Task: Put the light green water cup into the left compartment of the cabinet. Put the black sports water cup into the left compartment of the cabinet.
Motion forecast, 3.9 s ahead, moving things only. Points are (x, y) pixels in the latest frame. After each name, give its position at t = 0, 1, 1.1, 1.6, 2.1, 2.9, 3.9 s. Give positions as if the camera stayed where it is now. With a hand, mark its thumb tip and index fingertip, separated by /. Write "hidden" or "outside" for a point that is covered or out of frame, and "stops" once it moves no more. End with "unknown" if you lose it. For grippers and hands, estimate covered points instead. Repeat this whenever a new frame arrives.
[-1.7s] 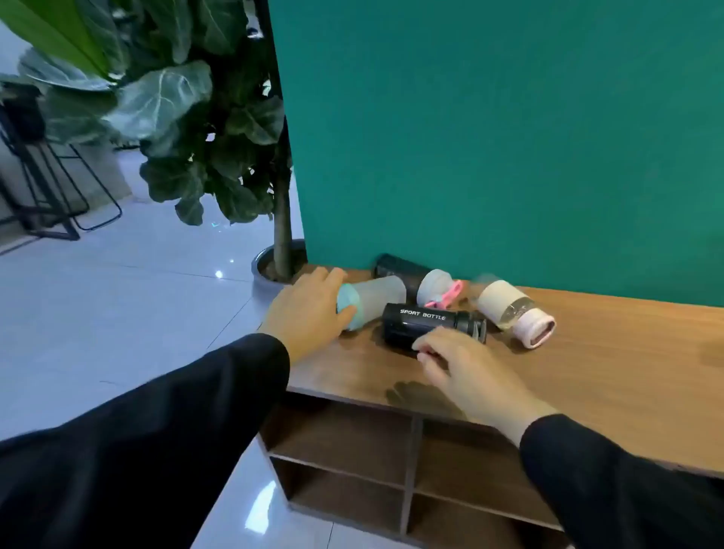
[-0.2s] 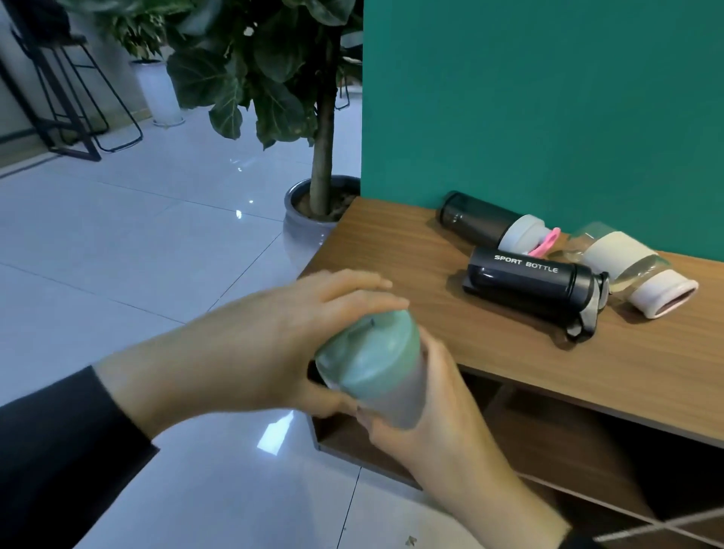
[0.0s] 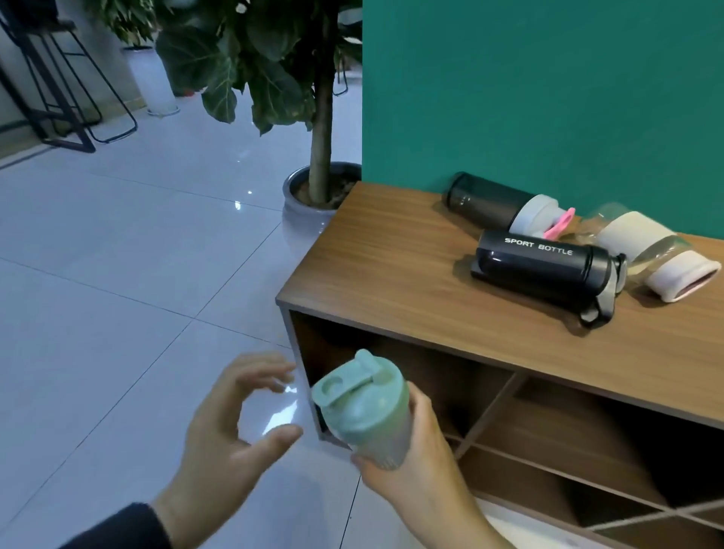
light green shaker cup: (366, 410) (350, 355) stops
black sport bottle: (546, 273) (546, 273) (546, 273) (549, 267) (540, 266) (438, 448) (427, 376)
left hand: (315, 426)/(303, 367) (366, 373)/(348, 340) (367, 373)/(348, 340) (344, 379)/(347, 386) (355, 382)/(371, 397) (389, 396)/(409, 404) (407, 362)/(405, 353)
right hand: (347, 467)/(389, 379) (439, 370)/(427, 367) (489, 324)/(480, 319) (566, 262)/(615, 237) (570, 241)/(613, 245) (430, 513)/(470, 416) (412, 385)/(443, 354)

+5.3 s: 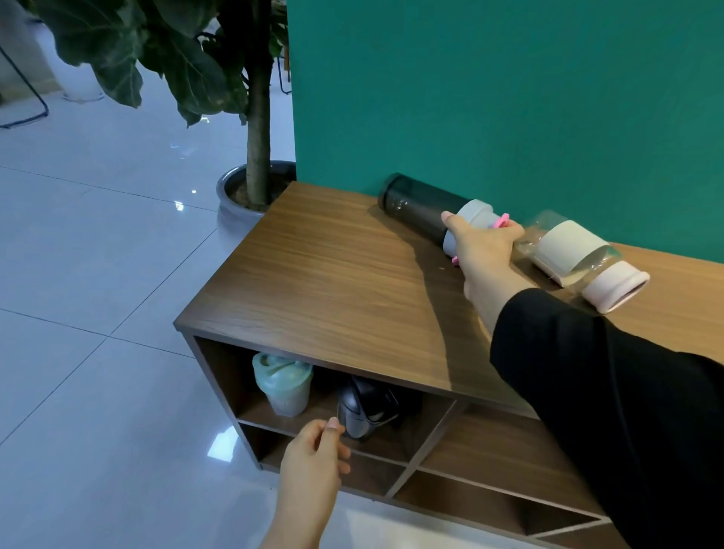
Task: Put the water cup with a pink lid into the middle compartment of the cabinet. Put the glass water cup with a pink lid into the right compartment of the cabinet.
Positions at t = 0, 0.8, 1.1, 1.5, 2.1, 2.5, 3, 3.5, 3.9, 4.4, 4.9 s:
dark bottle with gray and pink lid: (439, 213) outside (539, 534) (512, 447) (496, 434) stops
glass bottle with sleeve and pale pink lid: (579, 259) (579, 259) (579, 259) (579, 259) (579, 259) (579, 259) (584, 255) (639, 547) outside (588, 464) (580, 458)
left hand: (329, 418)/(345, 434) (430, 490)/(458, 507) (449, 492)/(449, 498) (416, 476)/(413, 479) (406, 466)/(406, 469) (403, 463)/(409, 469) (402, 460)/(409, 467) (478, 500)/(512, 494) (528, 541)/(514, 540) (495, 543)/(492, 541) (492, 517)/(491, 517)
right hand: (446, 207)/(497, 218) outside/(692, 511) outside/(615, 516) (489, 452)/(544, 412) (475, 448)/(539, 414) (621, 399)/(624, 392) (591, 271)/(630, 266) outside outside (574, 462)/(616, 435) (565, 449)/(603, 428)

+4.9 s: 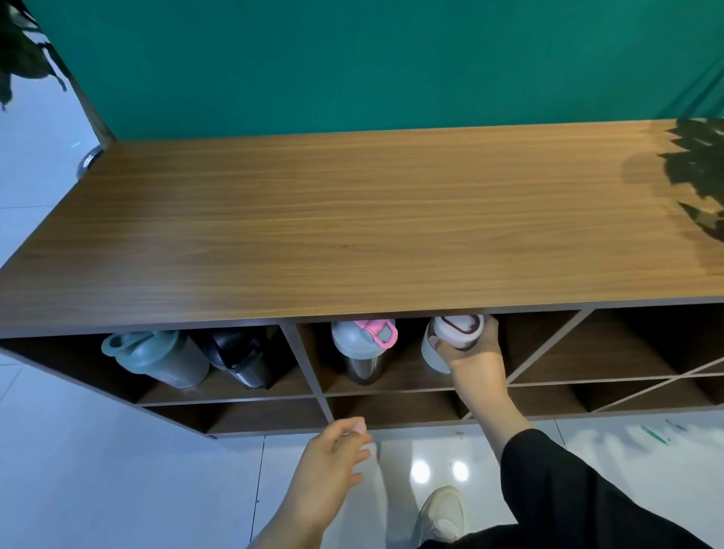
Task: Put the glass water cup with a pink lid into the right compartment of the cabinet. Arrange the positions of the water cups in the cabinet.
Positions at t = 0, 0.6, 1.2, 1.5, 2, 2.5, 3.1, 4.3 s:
left hand: (360, 418)/(364, 419) (433, 397)/(411, 359) (450, 367)/(423, 326) (454, 364)/(429, 323) (366, 406)/(345, 371) (358, 364)/(339, 330) (362, 378)/(341, 339) (235, 388)/(213, 352)
right hand: (431, 340)/(464, 311) (491, 319)/(492, 316) (494, 330)/(474, 331) (497, 335)/(480, 336) (420, 364)/(408, 344) (387, 365)/(387, 331) (384, 367)/(393, 328) (260, 383)/(281, 338)

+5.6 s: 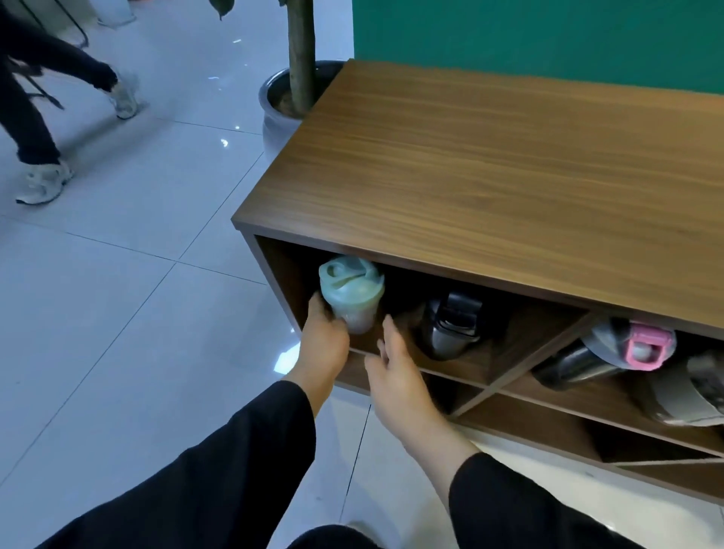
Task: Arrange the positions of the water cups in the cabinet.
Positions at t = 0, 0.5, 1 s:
left hand: (344, 318)/(332, 290) (344, 336)/(340, 291) (347, 336)/(340, 288)
right hand: (371, 355)/(389, 314) (371, 329)/(388, 290) (374, 325)/(387, 289)

